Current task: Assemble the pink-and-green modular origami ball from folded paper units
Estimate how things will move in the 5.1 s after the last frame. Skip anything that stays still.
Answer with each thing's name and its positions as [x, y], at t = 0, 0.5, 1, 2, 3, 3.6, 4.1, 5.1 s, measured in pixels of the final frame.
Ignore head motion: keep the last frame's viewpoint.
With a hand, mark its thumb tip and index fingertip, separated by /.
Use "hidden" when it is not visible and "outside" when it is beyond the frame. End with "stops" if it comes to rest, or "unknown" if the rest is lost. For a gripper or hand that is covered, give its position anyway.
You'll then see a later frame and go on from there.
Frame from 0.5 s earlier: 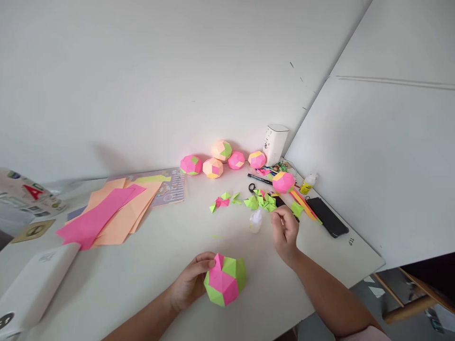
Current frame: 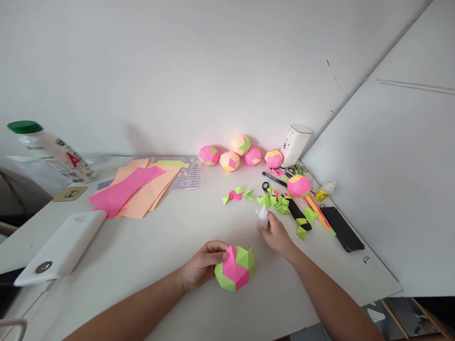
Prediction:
unfinished pink-and-green origami ball: [234, 268] [233, 270] [233, 273] [234, 287] [235, 283] stops
clear glue bottle with white nozzle: [262, 220] [264, 237] [262, 239] [255, 242] [263, 240] stops
left hand: [229, 254]/[230, 256] [227, 256]/[229, 255] [229, 260]/[232, 258] [234, 267]/[236, 273] [234, 263]/[235, 267] stops
right hand: [258, 225]/[258, 211] [265, 236]/[267, 227] [262, 234]/[266, 230] [258, 223]/[260, 236] [263, 231]/[265, 229] stops

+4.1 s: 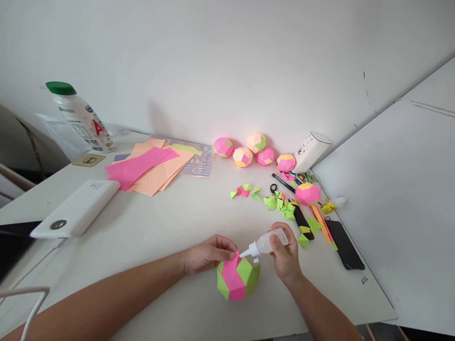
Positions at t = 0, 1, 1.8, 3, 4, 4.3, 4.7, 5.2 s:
clear glue bottle with white nozzle: [269, 242] [268, 242] [268, 243] [269, 248] [263, 216] [267, 220] stops
right hand: [271, 234]/[271, 231] [270, 234]/[271, 230] [270, 236]/[270, 232] [270, 243]/[270, 235] [260, 223]/[268, 212] [261, 226]/[269, 209] [260, 251]/[254, 245] [243, 270]/[239, 259]

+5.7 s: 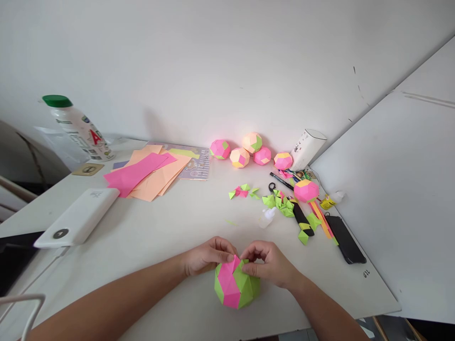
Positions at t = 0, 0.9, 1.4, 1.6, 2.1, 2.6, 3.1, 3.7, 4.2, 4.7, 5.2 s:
unfinished pink-and-green origami ball: [237, 283] [236, 284] [236, 284] [236, 284] [235, 286] [236, 284] [246, 247] [249, 241] [236, 240] [232, 242] [226, 244]
left hand: [235, 259]/[234, 263] [234, 260]/[234, 265] [234, 260]/[234, 264] [234, 260]/[235, 264] [236, 264]/[234, 270] [238, 249]/[235, 267] [232, 262]/[249, 250] [233, 227]/[250, 240] [228, 221]/[252, 241] [222, 216]/[244, 223] [220, 215]/[245, 232]
right hand: [242, 268]/[241, 262] [241, 268]/[240, 265] [242, 269]/[239, 266] [242, 268]/[239, 266] [237, 267]/[239, 263] [240, 262]/[244, 259] [263, 232]/[264, 230] [261, 238]/[261, 220] [248, 261]/[247, 234] [243, 264]/[240, 241] [238, 270]/[237, 256]

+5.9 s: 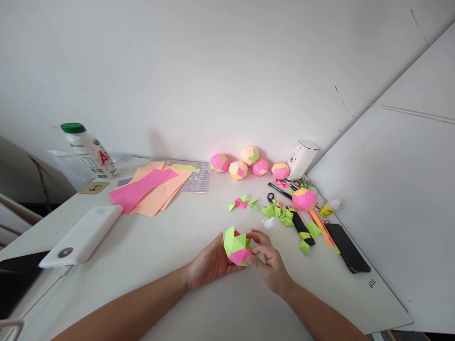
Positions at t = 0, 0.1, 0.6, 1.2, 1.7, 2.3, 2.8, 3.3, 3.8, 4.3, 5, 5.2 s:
unfinished pink-and-green origami ball: [237, 247] [237, 249] [237, 251] [240, 261] [240, 267] [236, 270] [235, 266] [234, 253] [230, 254] [220, 268] stops
folded green paper unit: [231, 207] [231, 207] [231, 207] [231, 207] [231, 207] [231, 207] [231, 207] [231, 207] [231, 207] [231, 207] [231, 225] [231, 235]
left hand: [225, 230]/[247, 237] [226, 230]/[248, 239] [225, 233]/[249, 243] [229, 238]/[244, 240] [233, 262]/[243, 244] [225, 249]/[235, 232] [223, 239]/[237, 237] [222, 231]/[240, 237] [220, 240]/[232, 233] [210, 260]/[211, 261] [215, 251]/[213, 257] [215, 248]/[213, 254]
right hand: [247, 256]/[247, 263] [249, 254]/[246, 260] [252, 252]/[246, 260] [246, 266]/[248, 274] [243, 275]/[249, 284] [235, 292]/[242, 302] [234, 288]/[237, 290] [240, 276]/[235, 273] [238, 273]/[233, 264] [241, 250]/[239, 235] [231, 210]/[225, 213] [233, 232]/[231, 229]

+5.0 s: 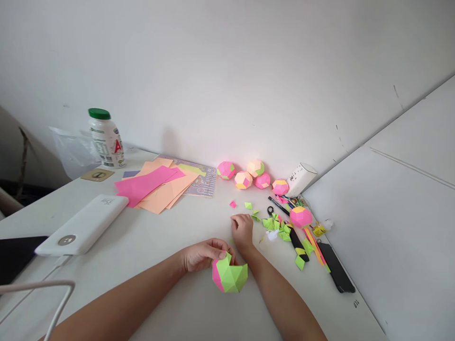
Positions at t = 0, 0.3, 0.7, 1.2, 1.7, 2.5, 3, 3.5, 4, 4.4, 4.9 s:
unfinished pink-and-green origami ball: [229, 274] [229, 271] [236, 267] [235, 267] [233, 278] [234, 292] [232, 297] stops
clear glue bottle with white nozzle: [270, 237] [270, 237] [270, 237] [270, 237] [270, 237] [274, 247] [273, 257] [270, 271] [271, 276] [270, 271] [270, 269]
folded green paper unit: [237, 233] [237, 243] [242, 252] [240, 252] stops
left hand: [226, 256]/[224, 262] [228, 254]/[225, 259] [236, 252]/[233, 259] [232, 257]/[227, 265] [229, 265]/[221, 272] [229, 288]/[228, 287] [229, 293]/[228, 294] [230, 292]/[231, 295] [233, 290]/[232, 294] [233, 288]/[234, 291] [233, 286]/[236, 288]
right hand: [234, 219]/[228, 221] [239, 240]/[237, 237] [245, 250]/[245, 248] [243, 247]/[245, 248] [247, 251]/[244, 252] [270, 257]/[274, 238] [272, 266]/[273, 249] [270, 275]/[268, 263] [270, 279]/[270, 267] [269, 266]/[270, 262] [269, 262]/[271, 260]

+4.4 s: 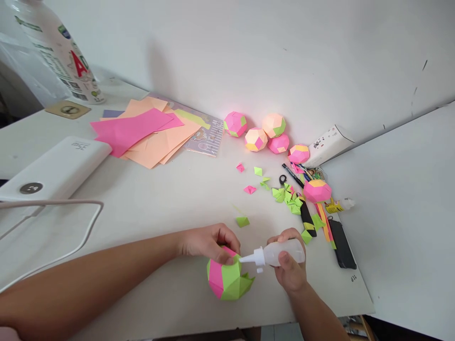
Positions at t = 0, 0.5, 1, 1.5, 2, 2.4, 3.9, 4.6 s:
clear glue bottle with white nozzle: [279, 253] [279, 250] [279, 250] [279, 249] [279, 250] [274, 245] [267, 235] [275, 240]
right hand: [280, 252]/[280, 243] [281, 247]/[281, 240] [281, 245]/[282, 240] [281, 245]/[283, 239] [280, 245]/[283, 239] [275, 233]/[276, 233] [274, 225]/[272, 234] [280, 234]/[276, 229]

